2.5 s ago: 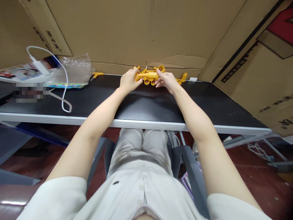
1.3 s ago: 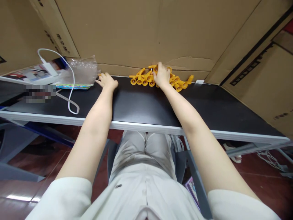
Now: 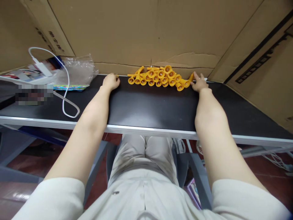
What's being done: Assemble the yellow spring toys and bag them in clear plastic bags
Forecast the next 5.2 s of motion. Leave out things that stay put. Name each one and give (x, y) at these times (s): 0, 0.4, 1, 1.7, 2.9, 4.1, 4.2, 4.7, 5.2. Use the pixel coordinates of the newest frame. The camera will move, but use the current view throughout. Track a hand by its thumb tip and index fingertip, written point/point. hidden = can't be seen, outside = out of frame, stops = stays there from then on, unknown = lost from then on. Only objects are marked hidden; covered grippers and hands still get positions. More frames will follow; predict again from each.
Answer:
yellow T-shaped toy handle with spring: (117, 77) (119, 79) (123, 82) (126, 82) (131, 74) (134, 74) (135, 74) (133, 73) (137, 77)
yellow toy tube: (191, 77) (193, 77) (194, 73) (195, 66) (155, 83) (157, 79) stops
left hand: (118, 80)/(118, 80) (117, 80)/(118, 77) (121, 87)/(122, 83) (125, 84)/(124, 82) (129, 76)/(132, 70) (133, 77)/(135, 71) (133, 78)/(135, 72) (132, 76)/(130, 71) unknown
right hand: (190, 83)/(195, 72) (186, 83)/(188, 77) unknown

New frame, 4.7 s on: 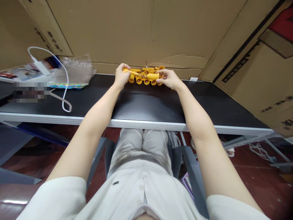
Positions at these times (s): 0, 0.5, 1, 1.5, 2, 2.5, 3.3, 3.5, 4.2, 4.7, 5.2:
yellow T-shaped toy handle with spring: (130, 72) (134, 76) (138, 80) (138, 78) (137, 77) stops
right hand: (154, 83)/(153, 74) (152, 83)/(152, 75) (152, 85)/(152, 75) (151, 70)/(155, 79) (150, 76)/(153, 75) (155, 66)/(153, 76) (151, 76)/(155, 72) (151, 75)/(154, 74) (152, 73)/(154, 75) (152, 72)/(154, 74) (155, 63)/(153, 78)

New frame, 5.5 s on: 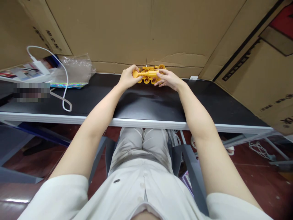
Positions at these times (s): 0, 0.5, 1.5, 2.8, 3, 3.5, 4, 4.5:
yellow T-shaped toy handle with spring: (138, 74) (138, 74) (138, 74) (138, 74) (138, 74) (139, 75) (169, 55) (168, 67)
yellow toy tube: (153, 73) (153, 74) (153, 74) (153, 73) (153, 73) (153, 72) (179, 60) (175, 70)
left hand: (144, 78)/(139, 73) (143, 79)/(139, 75) (145, 79)/(138, 75) (142, 79)/(138, 75) (142, 80)/(138, 75) (144, 79)/(140, 73) (134, 83)/(130, 69) (131, 84)/(129, 75)
right hand: (153, 69)/(153, 74) (154, 65)/(154, 76) (153, 66)/(155, 75) (151, 69)/(154, 73) (151, 68)/(154, 73) (152, 67)/(156, 71) (162, 57)/(165, 54) (168, 72)/(169, 65)

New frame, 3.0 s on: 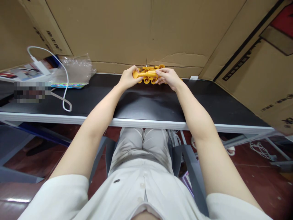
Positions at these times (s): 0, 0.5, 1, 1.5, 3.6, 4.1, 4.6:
yellow spring toy: (161, 67) (161, 67) (161, 67) (161, 67) (163, 72) (164, 72) (167, 72)
yellow T-shaped toy handle with spring: (138, 75) (139, 75) (169, 55) (168, 67) (180, 69) (179, 70) (178, 69)
yellow toy tube: (153, 73) (153, 72) (179, 60) (175, 70) (178, 72) stops
pile of yellow spring toys: (152, 78) (152, 78) (152, 78) (152, 78) (166, 78) (168, 78) (171, 78)
left hand: (142, 80)/(138, 75) (144, 79)/(140, 73) (134, 83)/(130, 69) (131, 85)/(129, 75) unknown
right hand: (151, 68)/(154, 73) (152, 67)/(156, 71) (162, 57)/(165, 54) (168, 72)/(169, 65) (182, 70)/(179, 70) (179, 68)/(176, 70) (176, 69)/(174, 69)

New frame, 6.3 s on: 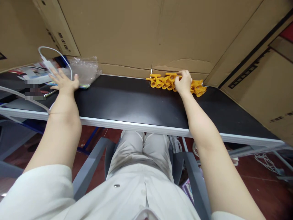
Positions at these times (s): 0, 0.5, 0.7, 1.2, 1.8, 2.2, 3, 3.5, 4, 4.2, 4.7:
clear plastic bag with colorful header: hidden (85, 72) (87, 72) (89, 56) (132, 75) (134, 84) (129, 82) (129, 82) (125, 81) (123, 81) (122, 82)
yellow spring toy: hidden hidden hidden (156, 77) (156, 77) (156, 77) (156, 77) (154, 78) (148, 83) (149, 82) (153, 77)
left hand: (82, 74)/(59, 69) (88, 76)/(76, 65) (94, 82)/(84, 72) (97, 67)/(95, 64) (124, 88)/(128, 90) (119, 88)/(119, 88) (136, 87)/(133, 85) (131, 84)/(128, 84) (129, 83)/(125, 83) (130, 82)/(124, 80) (138, 87)/(127, 78)
right hand: (176, 77)/(174, 75) (176, 76)/(174, 75) (176, 76)/(174, 76) (176, 77)/(173, 75) (175, 77)/(171, 76) (173, 79)/(169, 77) (157, 89)/(151, 83) (156, 87)/(152, 83) (152, 89)/(152, 85) (152, 88)/(152, 87) (152, 80)/(153, 83)

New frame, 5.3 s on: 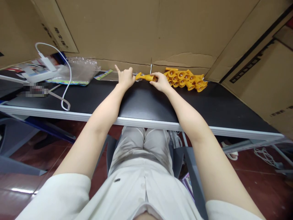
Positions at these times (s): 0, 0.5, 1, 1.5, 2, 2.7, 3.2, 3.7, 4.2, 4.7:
clear plastic bag with colorful header: (117, 76) (115, 62) (128, 71) (132, 80) (135, 80) (143, 83) (143, 84) (139, 83) (128, 80) (126, 79)
yellow spring toy: (146, 78) (144, 73) (147, 78) (145, 81) (140, 83) (138, 84) (136, 85) (133, 85) (121, 81) (120, 81)
left hand: (135, 77)/(133, 73) (135, 60)/(134, 61) (144, 74)/(146, 72) (142, 73)/(142, 74) (123, 71)/(121, 70) (129, 73)/(131, 75) (130, 72)/(134, 75) (127, 75)/(129, 77) (119, 79)/(117, 76) (117, 79)/(114, 74)
right hand: (149, 83)/(148, 76) (141, 78)/(144, 71) (145, 79)/(148, 74) (147, 83)/(150, 79) (144, 88)/(147, 84) (144, 88)/(145, 84) (141, 90)/(144, 86) (145, 87)/(143, 84) (152, 84)/(152, 79) (152, 76)/(155, 72)

